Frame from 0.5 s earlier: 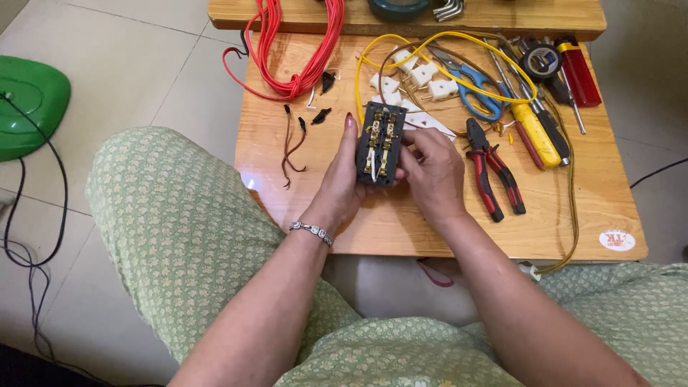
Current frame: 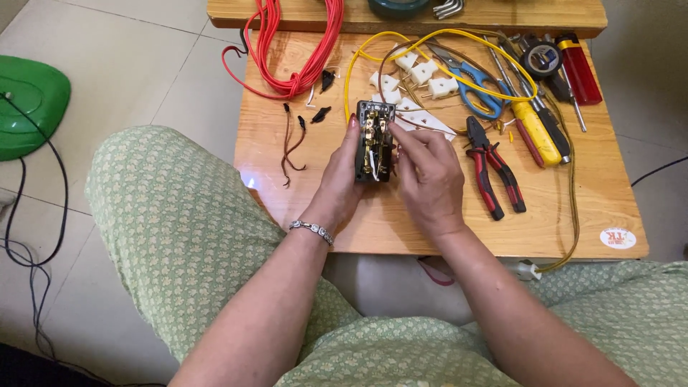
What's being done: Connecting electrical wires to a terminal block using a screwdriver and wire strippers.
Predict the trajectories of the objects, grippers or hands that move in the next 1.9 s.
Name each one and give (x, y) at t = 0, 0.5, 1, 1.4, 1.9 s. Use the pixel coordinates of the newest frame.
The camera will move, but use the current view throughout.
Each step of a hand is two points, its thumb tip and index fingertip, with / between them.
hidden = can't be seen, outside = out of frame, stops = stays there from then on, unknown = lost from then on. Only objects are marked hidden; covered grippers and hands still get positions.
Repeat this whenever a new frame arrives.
left hand: (352, 118)/(381, 135) (367, 123)/(379, 135) (338, 118)/(369, 118) (367, 132)/(379, 125) (358, 122)/(368, 109)
right hand: (405, 149)/(389, 122) (405, 157)/(380, 131) (381, 160)/(400, 132) (359, 173)/(387, 145) (363, 186)/(375, 155)

